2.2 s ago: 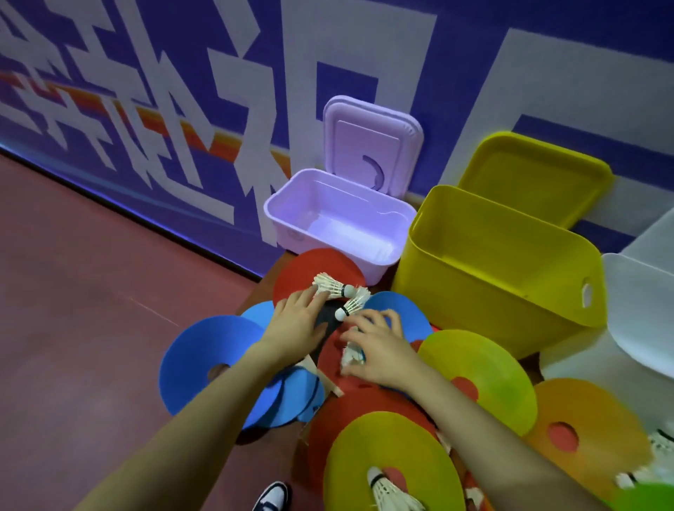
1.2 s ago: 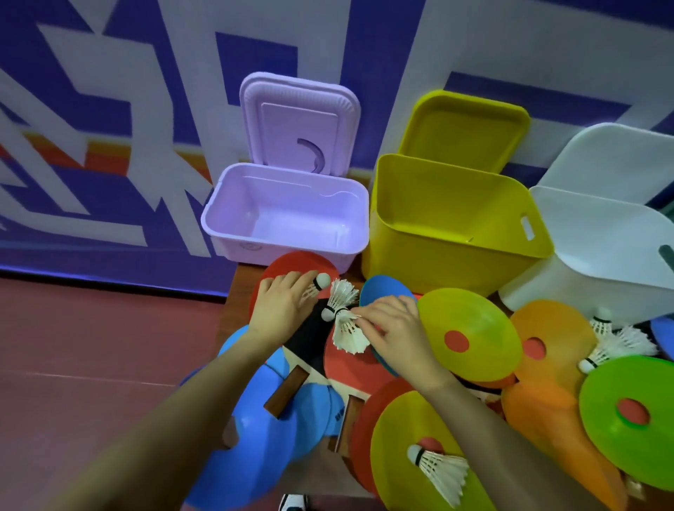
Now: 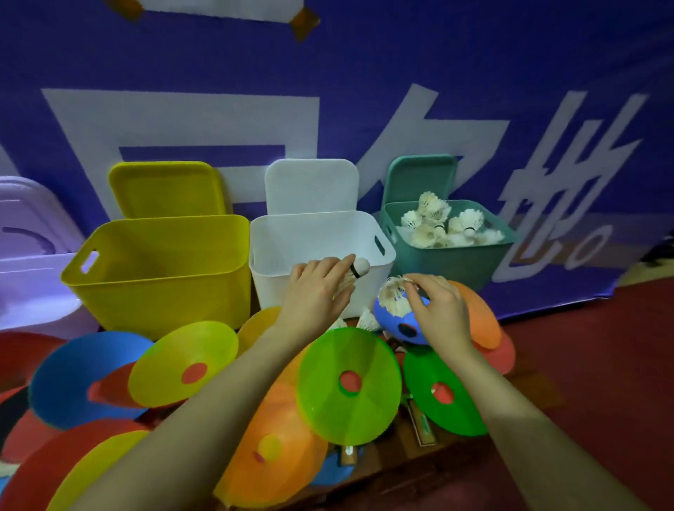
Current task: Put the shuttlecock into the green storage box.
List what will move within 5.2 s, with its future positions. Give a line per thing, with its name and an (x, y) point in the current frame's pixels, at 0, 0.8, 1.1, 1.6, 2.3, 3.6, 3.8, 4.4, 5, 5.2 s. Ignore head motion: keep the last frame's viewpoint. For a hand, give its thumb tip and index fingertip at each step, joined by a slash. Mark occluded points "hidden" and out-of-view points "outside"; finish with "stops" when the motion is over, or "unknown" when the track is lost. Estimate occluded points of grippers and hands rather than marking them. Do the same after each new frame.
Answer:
white feather shuttlecock: (351, 272) (434, 217) (439, 233) (439, 233) hidden hidden hidden hidden hidden hidden
white feather shuttlecock: (396, 296) (459, 219) (447, 236) (447, 236) hidden hidden hidden hidden hidden hidden
white feather shuttlecock: (337, 325) (337, 325) (337, 325) (337, 325) (337, 325) (337, 325) (312, 344) (322, 284) (409, 220) (415, 209)
white feather shuttlecock: (331, 315) (331, 315) (331, 315) (331, 315) (331, 315) (331, 315) (330, 317) (360, 278) (461, 203) (469, 196)
left hand: (350, 288)/(348, 263) (427, 225)/(431, 212) (444, 232)/(420, 225) (436, 237)/(420, 219) (369, 277)/(359, 256) (314, 327)/(312, 328) (308, 333)/(306, 334) (318, 273)/(315, 278) (412, 207)/(410, 210) (423, 193)/(419, 197)
right hand: (409, 286)/(405, 282) (467, 210)/(460, 204) (450, 230)/(440, 220) (453, 235)/(446, 220) (396, 278)/(384, 270) (329, 317)/(318, 300) (325, 314)/(321, 304) (361, 275)/(358, 259) (457, 208)/(456, 193) (466, 195)/(464, 182)

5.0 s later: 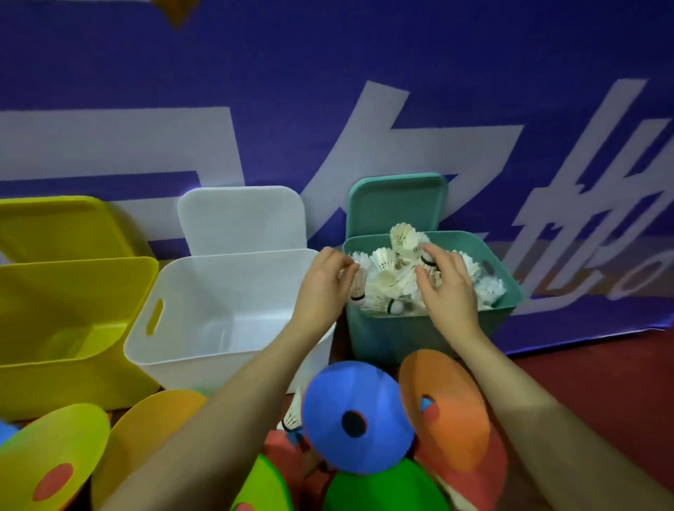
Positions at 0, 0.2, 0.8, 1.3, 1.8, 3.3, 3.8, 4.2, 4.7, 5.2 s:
white feather shuttlecock: (358, 276) (379, 253) (358, 267) (358, 267) hidden hidden hidden hidden hidden hidden
white feather shuttlecock: (427, 261) (448, 243) (397, 262) hidden hidden hidden hidden hidden hidden hidden
left hand: (352, 266)/(350, 270) (380, 238)/(376, 242) (375, 260)/(362, 252) (370, 265)/(364, 250) (298, 358)/(295, 335) outside outside outside outside outside
right hand: (420, 268)/(422, 245) (444, 241)/(443, 221) (411, 262)/(406, 240) (414, 271)/(408, 249) (358, 343)/(344, 320) outside outside outside outside outside

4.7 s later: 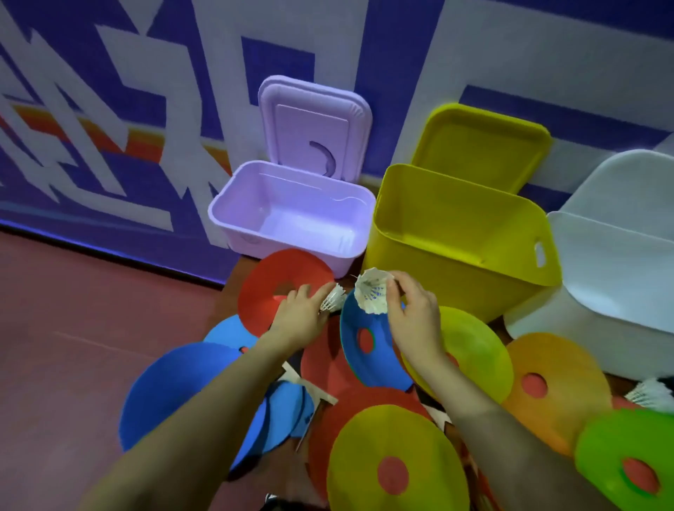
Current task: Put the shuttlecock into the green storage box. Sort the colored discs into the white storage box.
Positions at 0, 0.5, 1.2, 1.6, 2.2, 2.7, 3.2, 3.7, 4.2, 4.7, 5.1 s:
white feather shuttlecock: (333, 299) (333, 291) (501, 330) outside outside outside outside outside hidden hidden hidden
white feather shuttlecock: (373, 291) (374, 294) (586, 415) outside outside outside outside outside hidden hidden hidden
left hand: (326, 307)/(331, 278) (331, 301)/(337, 276) (492, 350)/(503, 301) outside outside outside outside outside outside outside outside
right hand: (391, 279)/(382, 276) (393, 291)/(386, 290) (598, 391)/(565, 364) outside outside outside outside outside outside outside outside

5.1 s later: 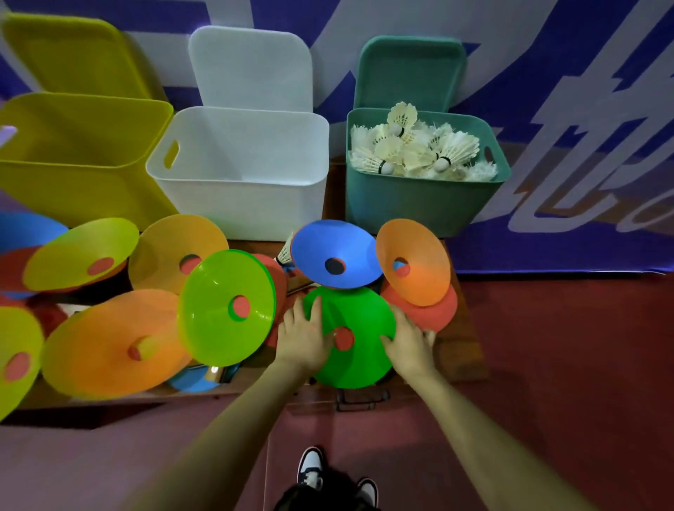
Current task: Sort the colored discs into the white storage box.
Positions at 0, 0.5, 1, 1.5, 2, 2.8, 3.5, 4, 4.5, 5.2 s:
green disc cone: (348, 337) (387, 343) (426, 284) (417, 267) (415, 273) (348, 256) (350, 264) (341, 268) (262, 283) (224, 304)
orange disc cone: (412, 261) (412, 261) (412, 261) (412, 261) (408, 225) (335, 207) (339, 219) hidden hidden hidden
blue disc cone: (336, 255) (336, 255) (336, 255) (336, 255) (336, 255) (336, 255) (352, 267) (345, 270) hidden hidden
lime green disc cone: (229, 307) (229, 307) (229, 307) (229, 307) (229, 307) (229, 307) (229, 307) (229, 307) (229, 307) (214, 363)
left hand: (336, 327)/(316, 292) (350, 322)/(338, 287) (399, 268)/(389, 235) (390, 253)/(379, 223) (391, 255)/(373, 232) (319, 250)/(298, 230) (316, 245)/(303, 230) (305, 257)/(286, 234) (217, 285)/(199, 259) (189, 307)/(172, 275)
right hand: (381, 335)/(388, 301) (431, 323)/(421, 299) (471, 273)/(467, 252) (450, 273)/(448, 252) (448, 269)/(441, 248) (380, 244)/(371, 230) (389, 259)/(378, 233) (378, 250)/(370, 225) (301, 256)/(297, 249) (259, 273)/(255, 266)

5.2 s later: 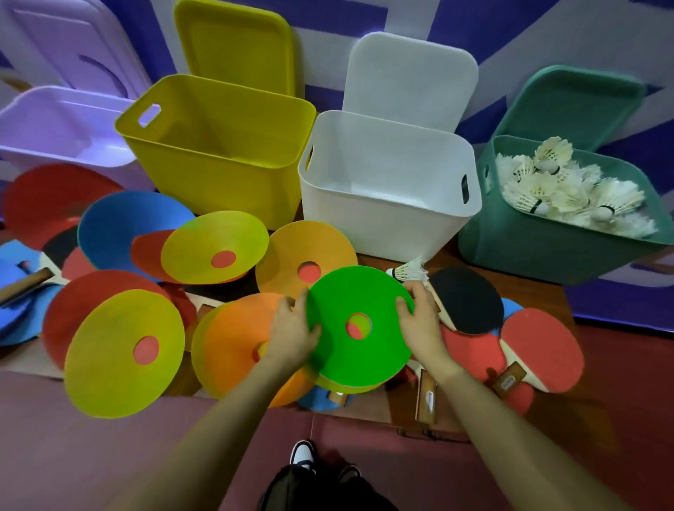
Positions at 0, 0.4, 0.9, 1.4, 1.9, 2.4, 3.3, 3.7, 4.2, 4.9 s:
green disc cone: (359, 326) (375, 306) (425, 166) (409, 113) (363, 188) stops
lime green disc cone: (348, 387) (360, 373) (398, 243) (390, 179) hidden hidden hidden hidden hidden hidden
orange disc cone: (251, 348) (251, 348) (251, 348) (251, 348) (251, 348) (251, 348) (259, 351) (276, 330) (284, 312) (253, 365)
left hand: (321, 322)/(303, 284) (333, 292)/(315, 251) (371, 148)/(353, 100) (367, 107)/(373, 71) (355, 161)/(352, 146) (344, 168)/(343, 139) (236, 327)/(221, 292) (247, 318)/(239, 284) (244, 309)/(235, 291) (216, 334)/(219, 304)
right hand: (397, 299)/(395, 291) (416, 281)/(415, 255) (466, 147)/(472, 112) (450, 108)/(455, 86) (407, 182)/(408, 170) (401, 184)/(395, 170) (306, 337)/(308, 304) (331, 300)/(325, 282) (338, 286)/(329, 274) (299, 343)/(306, 322)

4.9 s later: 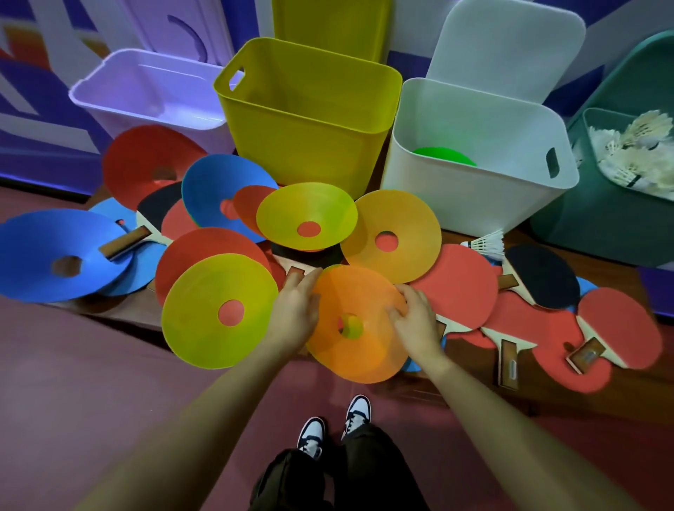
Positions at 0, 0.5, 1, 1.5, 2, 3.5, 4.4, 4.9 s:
orange disc cone: (356, 322) (350, 312) (411, 274) (403, 252) (424, 255) (478, 108) (436, 149) (436, 149)
yellow disc cone: (352, 329) (336, 387) (410, 327) (419, 286) (441, 294) (495, 130) hidden hidden
amber disc cone: (390, 236) (390, 236) (390, 236) (390, 236) (378, 224) hidden hidden hidden
left hand: (316, 293)/(317, 265) (305, 278)/(310, 252) (367, 263)/(356, 249) (374, 258)/(343, 243) (395, 254)/(364, 238) (450, 74)/(451, 46) (409, 118)/(410, 91) (264, 213)/(267, 188)
right hand: (389, 306)/(392, 287) (379, 298)/(394, 275) (453, 250)/(457, 254) (439, 223)/(445, 223) (470, 230)/(471, 224) (525, 101)/(531, 90) (459, 143)/(461, 131) (329, 230)/(331, 219)

